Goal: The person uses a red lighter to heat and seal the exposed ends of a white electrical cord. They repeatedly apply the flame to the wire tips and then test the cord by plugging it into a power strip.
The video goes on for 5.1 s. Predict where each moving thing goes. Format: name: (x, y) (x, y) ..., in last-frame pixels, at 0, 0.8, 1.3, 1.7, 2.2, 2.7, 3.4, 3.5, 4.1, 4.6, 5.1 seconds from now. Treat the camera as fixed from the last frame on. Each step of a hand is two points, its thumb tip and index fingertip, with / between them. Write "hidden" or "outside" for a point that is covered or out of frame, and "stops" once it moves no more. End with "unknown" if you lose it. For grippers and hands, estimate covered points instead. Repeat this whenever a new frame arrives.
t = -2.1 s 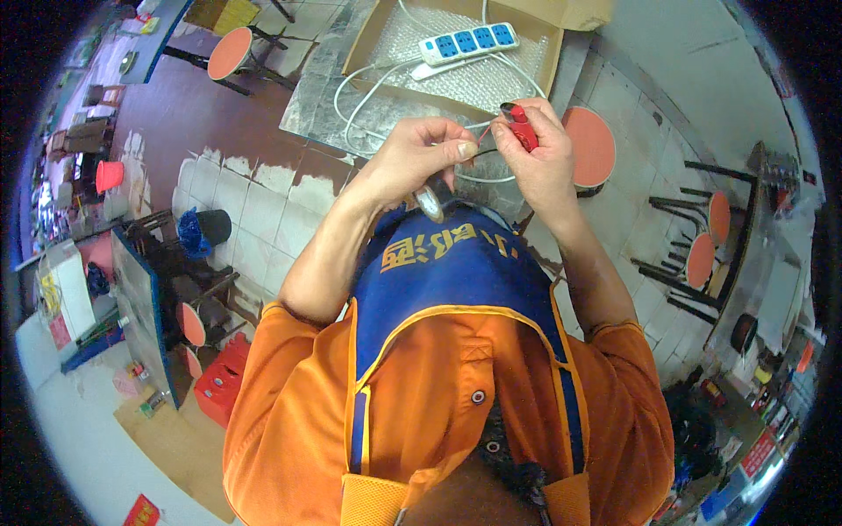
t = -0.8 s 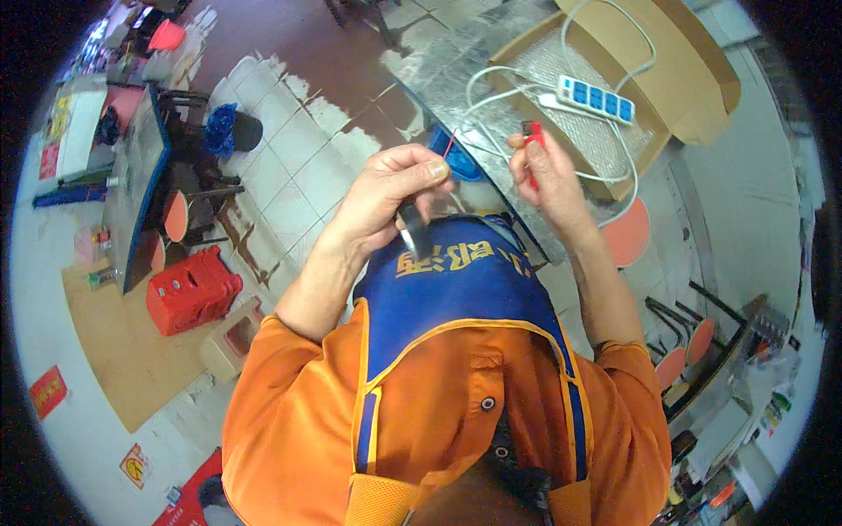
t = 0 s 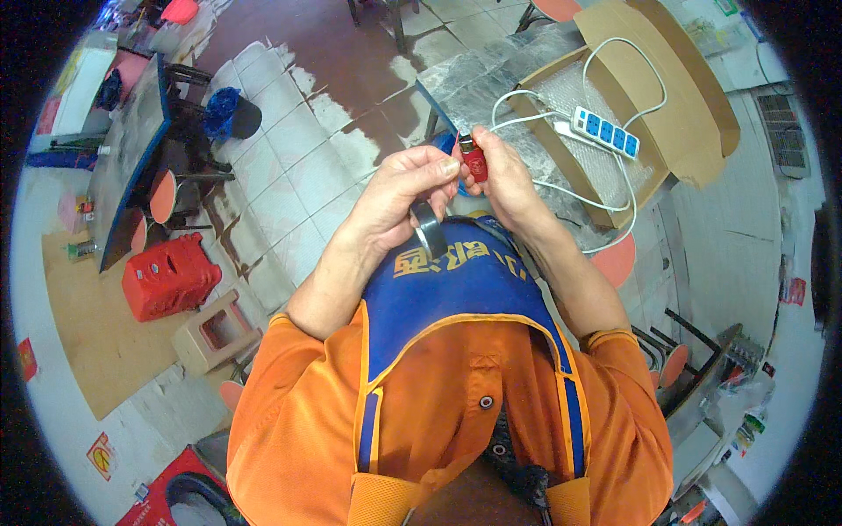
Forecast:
red lighter: (472, 158) (484, 164) (484, 168) (486, 173) (487, 175) (488, 175) (526, 177) (522, 181) (517, 187) (524, 192) (534, 190)
roll of black tape: (429, 229) (436, 230) (435, 232) (434, 232) (432, 232) (433, 234) (419, 253) (418, 253) (417, 252) (417, 251) (427, 245)
short red wire: (455, 149) hidden hidden hidden hidden hidden (480, 187) (482, 188) (477, 196) (461, 179) (483, 194)
left hand: (451, 161)/(453, 171) (463, 163)/(467, 177) (463, 169)/(467, 183) (466, 173)/(471, 187) (467, 176)/(469, 189) (467, 176)/(469, 192) (463, 197)/(456, 217) (463, 201)/(456, 220) (458, 204)/(453, 220) (451, 195)/(447, 208) (468, 208)/(456, 209)
right hand: (480, 128)/(456, 157) (491, 136)/(466, 163) (492, 140)/(467, 168) (495, 144)/(469, 171) (497, 143)/(468, 174) (498, 144)/(468, 175) (494, 195)/(484, 156) (491, 199)/(480, 170) (490, 198)/(488, 194) (503, 195)/(506, 195) (496, 199)/(494, 178)

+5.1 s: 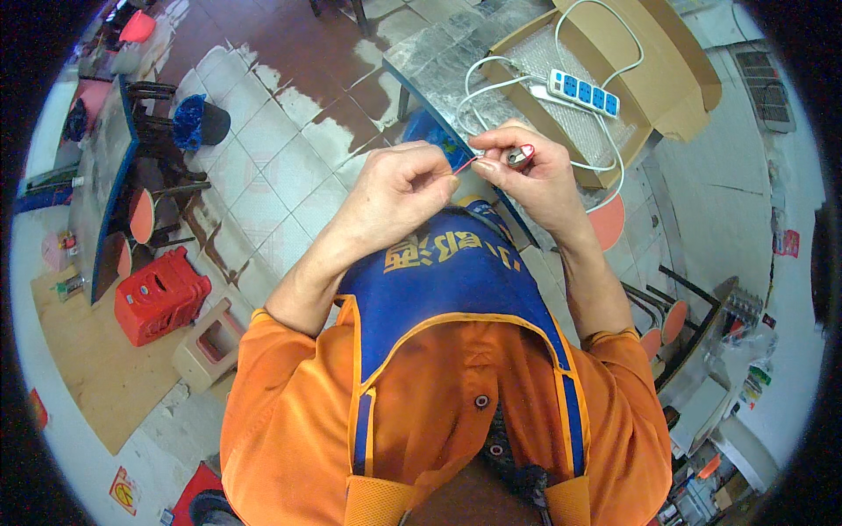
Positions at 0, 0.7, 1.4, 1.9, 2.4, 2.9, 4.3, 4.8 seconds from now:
red lighter: (520, 156) (486, 153) (481, 148) (481, 150) (483, 151) (483, 152) (530, 162) (519, 179)
roll of black tape: (410, 227) (425, 216) (432, 226) (432, 226) (428, 226) (427, 226) (417, 239) (416, 247)
short red wire: (464, 166) (450, 131) (461, 140) (461, 140) (463, 140) (463, 141) (470, 162) (467, 182)
left hand: (450, 183)/(437, 185) (447, 149)/(443, 160) (457, 155)/(451, 168) (456, 155)/(455, 169) (453, 153)/(455, 168) (452, 156)/(452, 172) (453, 175)/(448, 189) (454, 191)/(450, 204)
right hand: (479, 169)/(474, 147) (500, 121)/(464, 153) (491, 120)/(464, 150) (492, 120)/(463, 152) (491, 121)/(464, 150) (493, 119)/(463, 148) (492, 176)/(488, 131) (486, 187)/(482, 178)

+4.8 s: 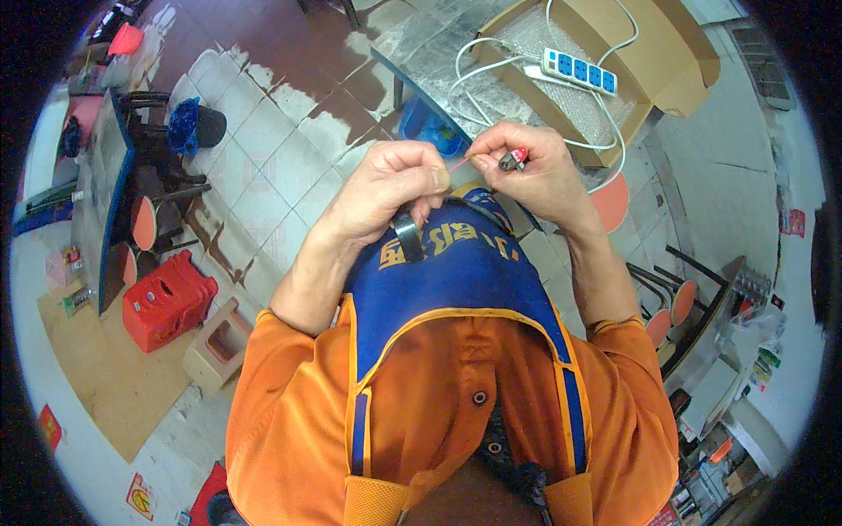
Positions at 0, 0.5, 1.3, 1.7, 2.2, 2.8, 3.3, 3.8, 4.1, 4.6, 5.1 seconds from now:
red lighter: (513, 159) (512, 162) (518, 152) (538, 140) (514, 160) (508, 178) (521, 155) (538, 161) (514, 187) (514, 144) (520, 182)
roll of black tape: (408, 235) (413, 236) (397, 235) (388, 235) (402, 237) (404, 231) stops
short red wire: (458, 164) (462, 160) (455, 163) (436, 144) (448, 159) (454, 181) (467, 163) (456, 172) (458, 175) (460, 166) (462, 169)
left hand: (444, 175)/(441, 189) (446, 176)/(444, 188) (437, 181)/(433, 185) (418, 162)/(414, 179) (438, 179)/(436, 187) (442, 189)/(441, 189) (455, 178)/(441, 173) (448, 188)/(439, 183) (446, 189)/(440, 183) (448, 185)/(438, 181) (449, 182)/(440, 184)
right hand: (479, 169)/(473, 160) (487, 158)/(482, 149) (474, 162)/(470, 151) (496, 138)/(496, 120) (466, 165)/(471, 145) (475, 188)/(473, 172) (488, 170)/(489, 170) (493, 159)/(491, 133) (475, 186)/(478, 163) (478, 155)/(490, 176) (478, 182)/(478, 159)

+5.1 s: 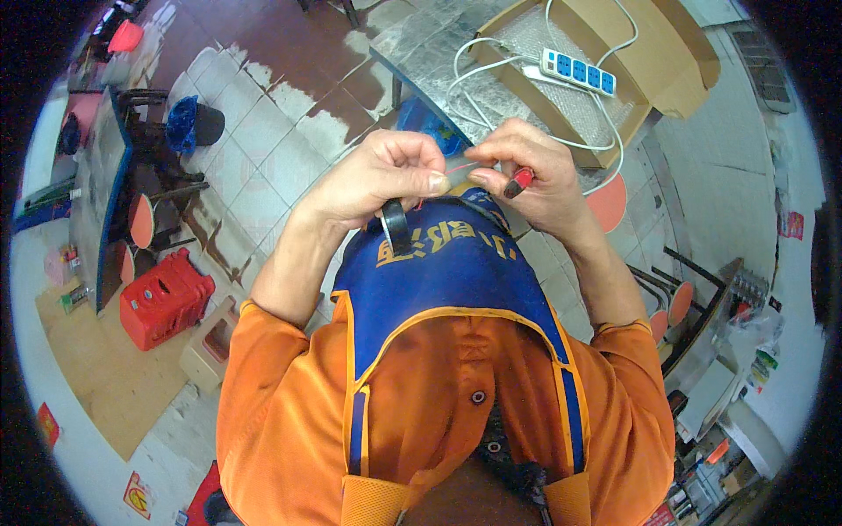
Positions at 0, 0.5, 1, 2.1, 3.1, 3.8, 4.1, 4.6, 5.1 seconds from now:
red lighter: (518, 181) (509, 175) (551, 151) (518, 158) (497, 174) (477, 195) (508, 141) (539, 141) (539, 211)
roll of black tape: (396, 226) (399, 228) (403, 222) (406, 180) (426, 184) (423, 185) (432, 182) (406, 207) (379, 234)
short red wire: (460, 168) (457, 178) (453, 164) (405, 88) (430, 107) (435, 147) (447, 145) (464, 149) (469, 187)
left hand: (446, 181)/(438, 183) (445, 190)/(436, 185) (450, 178)/(440, 176) (399, 103)/(408, 107) (431, 124)/(429, 113) (428, 129)/(419, 119) (433, 132)/(428, 124) (417, 135)/(434, 133) (439, 153)/(450, 201)
right hand: (476, 182)/(476, 158) (468, 180)/(479, 179) (504, 153)/(497, 156) (468, 167)/(458, 139) (452, 164)/(462, 152) (451, 168)/(460, 157) (465, 152)/(464, 166) (486, 147)/(488, 163) (482, 198)/(489, 186)

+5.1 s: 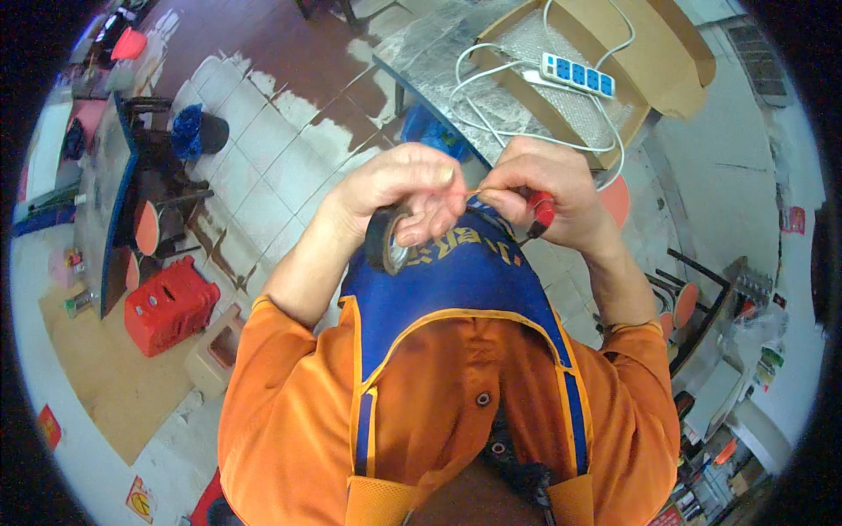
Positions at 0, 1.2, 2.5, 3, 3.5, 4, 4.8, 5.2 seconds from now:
red lighter: (541, 213) (511, 201) (520, 202) (564, 176) (559, 162) stops
roll of black tape: (385, 239) (410, 240) (420, 232) (441, 208) (450, 203) (455, 178) (537, 170) (547, 168)
short red wire: (472, 192) (468, 202) (478, 201) (483, 163) hidden hidden (468, 151) (413, 120)
left hand: (443, 159)/(454, 205) (462, 211)/(456, 209) (469, 213)/(467, 206) (475, 177)/(462, 177) (482, 151)/(480, 156) (462, 130)/(463, 137) (473, 130)/(469, 133) (417, 128)/(417, 133)
right hand: (485, 202)/(492, 190) (489, 209)/(494, 197) (488, 210)/(498, 199) (534, 174)/(528, 178) (557, 167)/(557, 166) (554, 178)/(562, 159) (544, 182)/(544, 180) (586, 111)/(589, 88)

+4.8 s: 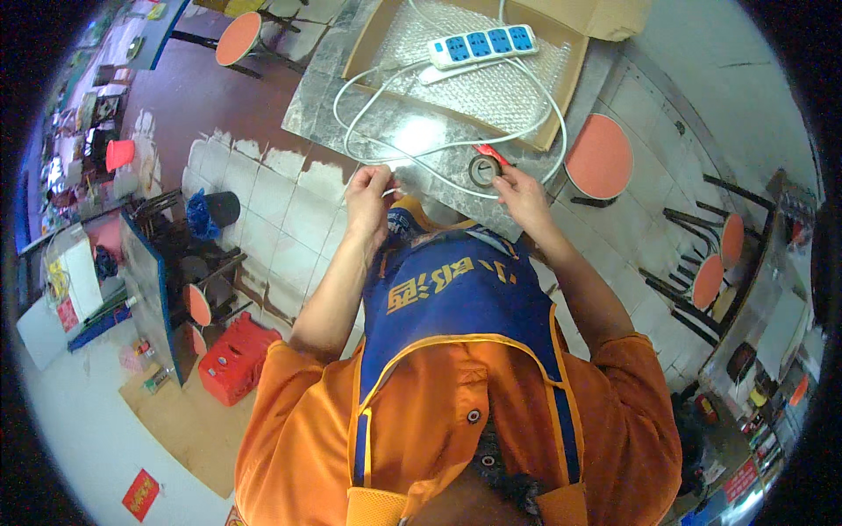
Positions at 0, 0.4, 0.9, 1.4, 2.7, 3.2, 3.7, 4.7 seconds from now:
short red wire: (391, 192) (332, 184) (272, 178) hidden hidden hidden hidden hidden
white and blue power strip with cord: (483, 46) (483, 46) (468, 59) (461, 42) (363, 21) (362, 31) (363, 12) (410, 25)
left hand: (387, 169)/(386, 172) (341, 187)/(344, 191) (268, 161)/(269, 164) (291, 106)/(299, 107) (373, 39)/(379, 45) (367, 38)/(378, 45) (356, 35)/(365, 41) (392, 38)/(404, 42)
right hand: (495, 180)/(499, 175) (500, 88)/(490, 60) (519, 73)/(508, 53) (471, 75)/(472, 59) (401, 62)/(401, 43) (388, 57)/(387, 50) (393, 52)/(393, 36) (434, 102)/(458, 83)

